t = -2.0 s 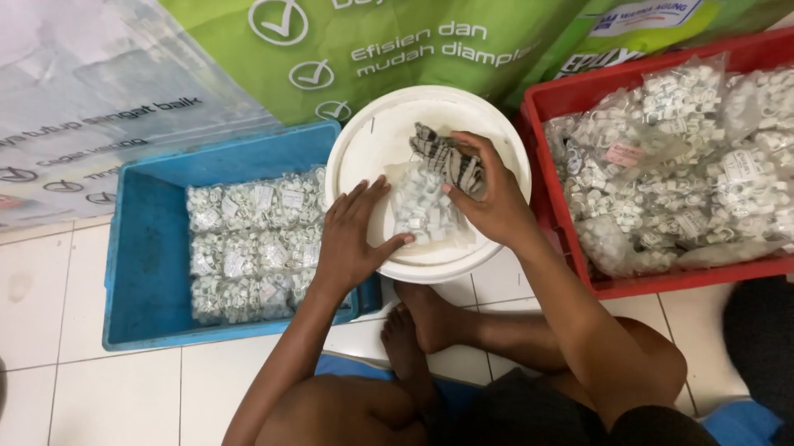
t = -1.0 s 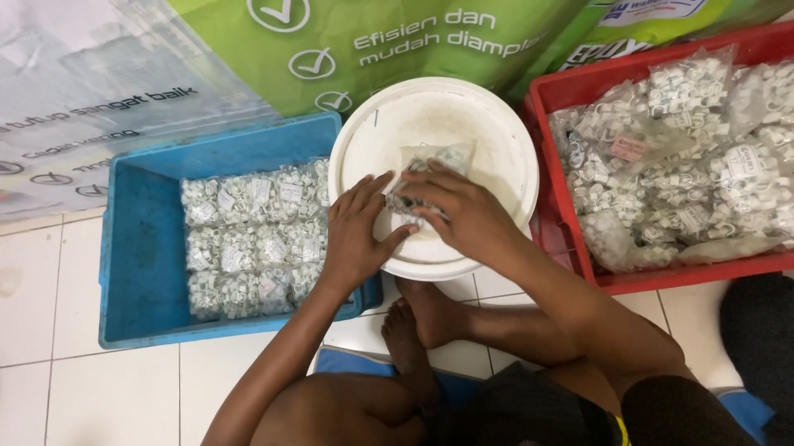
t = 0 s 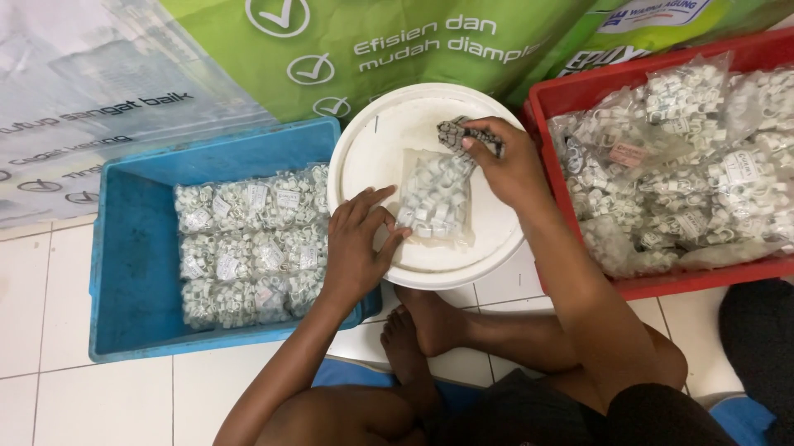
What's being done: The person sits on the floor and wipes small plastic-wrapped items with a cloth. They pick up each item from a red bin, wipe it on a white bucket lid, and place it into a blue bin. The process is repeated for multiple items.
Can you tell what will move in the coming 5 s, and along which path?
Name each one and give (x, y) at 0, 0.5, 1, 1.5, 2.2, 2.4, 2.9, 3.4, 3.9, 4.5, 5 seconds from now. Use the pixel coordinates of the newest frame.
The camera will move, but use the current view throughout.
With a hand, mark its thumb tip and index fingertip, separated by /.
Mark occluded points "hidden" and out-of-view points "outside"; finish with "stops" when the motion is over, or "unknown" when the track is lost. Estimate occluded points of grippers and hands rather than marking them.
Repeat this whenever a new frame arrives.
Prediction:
grey checked cloth: (466, 135) (421, 197) (471, 147) (469, 157) (471, 148) (470, 150) (474, 148) (488, 156) (499, 199) (492, 142) (481, 150)
left hand: (410, 230)/(392, 235) (410, 230)/(393, 235) (404, 217)/(395, 224) (439, 235)/(405, 182) (434, 251)/(404, 188) (428, 226)/(406, 169) (450, 216)/(433, 153) (437, 211)/(419, 158) (427, 192)/(402, 153) (423, 194)/(404, 161) (424, 194)/(403, 164)
right hand: (467, 139)/(463, 125) (418, 217)/(416, 211) (474, 154)/(472, 136) (484, 189)/(469, 130) (474, 181)/(471, 119) (475, 181)/(467, 120) (478, 181)/(481, 115) (476, 170)/(484, 131) (500, 170)/(479, 167) (494, 165)/(497, 127) (485, 176)/(478, 140)

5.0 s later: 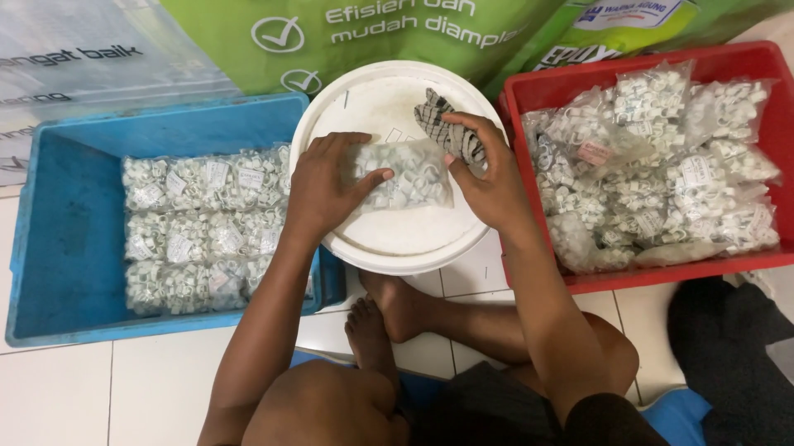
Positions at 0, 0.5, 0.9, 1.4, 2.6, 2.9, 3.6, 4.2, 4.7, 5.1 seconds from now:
grey checked cloth: (448, 129) (443, 136) (441, 139) (436, 136) (388, 145) (408, 134) (428, 127) (436, 125) (440, 146) (443, 164)
right hand: (450, 157)/(445, 118) (440, 159)/(443, 119) (439, 166)/(433, 116) (442, 158)/(428, 113) (380, 169)/(363, 148) (404, 156)/(404, 125) (439, 185)/(429, 99) (447, 128)/(438, 111) (452, 115)/(444, 133) (450, 122)/(435, 120)

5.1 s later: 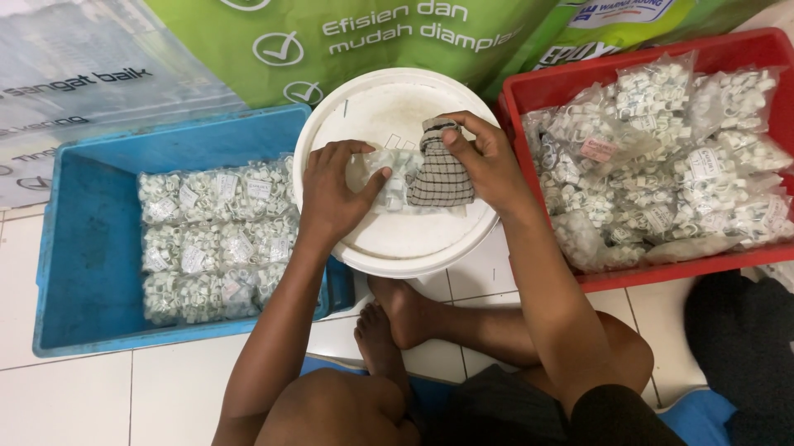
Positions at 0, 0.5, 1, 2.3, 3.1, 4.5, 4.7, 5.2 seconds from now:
grey checked cloth: (440, 167) (455, 115) (450, 119) (470, 110) (447, 120) (422, 186) (420, 156) (430, 174)
clear bag of white plastic clips: (407, 182) (417, 182) (418, 184) (392, 160) (395, 163) (395, 168) stops
left hand: (386, 171)/(372, 151) (383, 222)/(395, 186) (369, 216)/(393, 195) (351, 156)/(345, 154) (392, 185)/(386, 155) (372, 174)/(377, 127) (372, 173)/(379, 135) (383, 176)/(367, 137)
right hand: (445, 126)/(431, 125) (462, 120)/(481, 80) (463, 123)/(477, 83) (488, 116)/(502, 101) (457, 146)/(477, 113) (442, 203)/(414, 200) (438, 179)/(412, 159) (414, 200)/(407, 164)

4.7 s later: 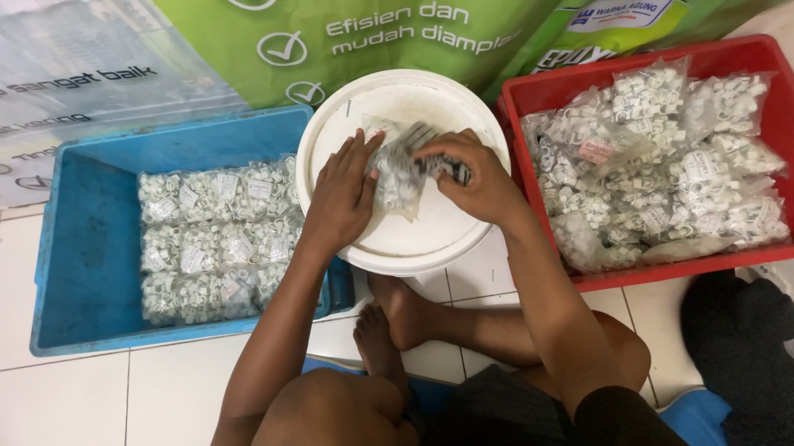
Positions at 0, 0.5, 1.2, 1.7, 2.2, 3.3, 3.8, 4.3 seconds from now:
grey checked cloth: (422, 154) (432, 171) (423, 180) (436, 138) (423, 183) (422, 170) (421, 193) (417, 177)
clear bag of white plastic clips: (397, 171) (396, 168) (395, 157) (389, 150) (389, 170) stops
left hand: (375, 170)/(382, 134) (386, 174)/(370, 136) (393, 174)/(362, 135) (382, 184)/(371, 143) (353, 190)/(388, 166) (411, 202)/(388, 145) (391, 203)/(407, 154) (412, 211)/(391, 150)
right hand: (440, 176)/(414, 157) (416, 196)/(410, 162) (431, 185)/(418, 171) (437, 167)/(436, 122) (450, 190)/(425, 189) (416, 193)/(421, 175) (424, 212)/(419, 195) (417, 210)/(421, 200)

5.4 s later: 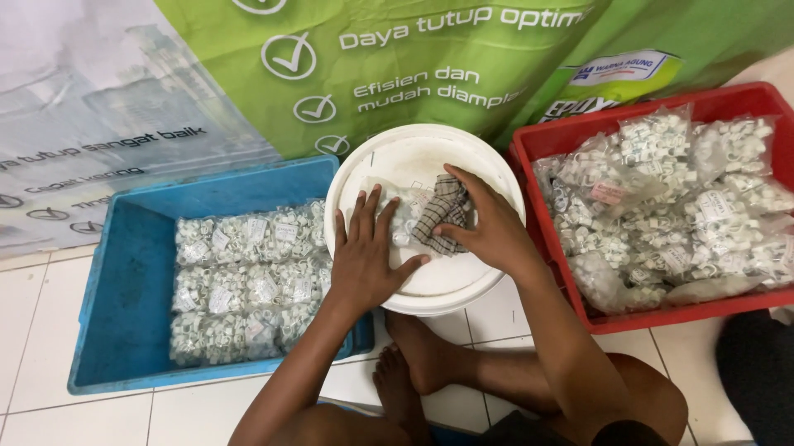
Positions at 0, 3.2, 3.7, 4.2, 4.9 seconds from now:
grey checked cloth: (443, 214) (427, 240) (426, 240) (492, 187) (427, 205)
left hand: (430, 260)/(395, 199) (403, 252)/(421, 211) (402, 255)/(417, 212) (411, 246)/(402, 208) (402, 247)/(399, 210)
right hand: (437, 230)/(447, 166) outside/(372, 414) (427, 247)/(437, 204) (487, 197)/(494, 178) (447, 223)/(426, 203)

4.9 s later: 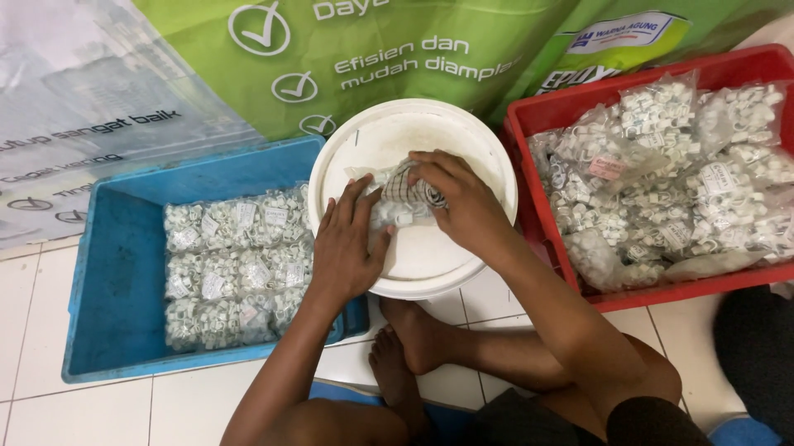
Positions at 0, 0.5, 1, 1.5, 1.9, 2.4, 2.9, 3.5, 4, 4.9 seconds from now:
grey checked cloth: (413, 186) (393, 191) (423, 160) (406, 185) (415, 238) (404, 227) (404, 211) (394, 182) (391, 226) (425, 200)
clear bag of white plastic clips: (391, 198) (389, 200) (401, 200) (401, 234) (400, 220) (395, 227) (399, 234) (398, 228) (394, 236) (403, 226)
left hand: (387, 230)/(383, 192) (390, 229)/(381, 199) (381, 227)/(395, 195) (382, 235)/(389, 209) (421, 271)/(385, 186) (423, 275)/(376, 187) stops
right hand: (434, 204)/(410, 184) (389, 219)/(394, 209) (442, 161)/(421, 153) (410, 204)/(401, 180) (431, 254)/(396, 239) (422, 248)/(385, 231) (424, 232)/(390, 215) (408, 194)/(383, 180) (410, 232)/(379, 221) (431, 217)/(411, 194)

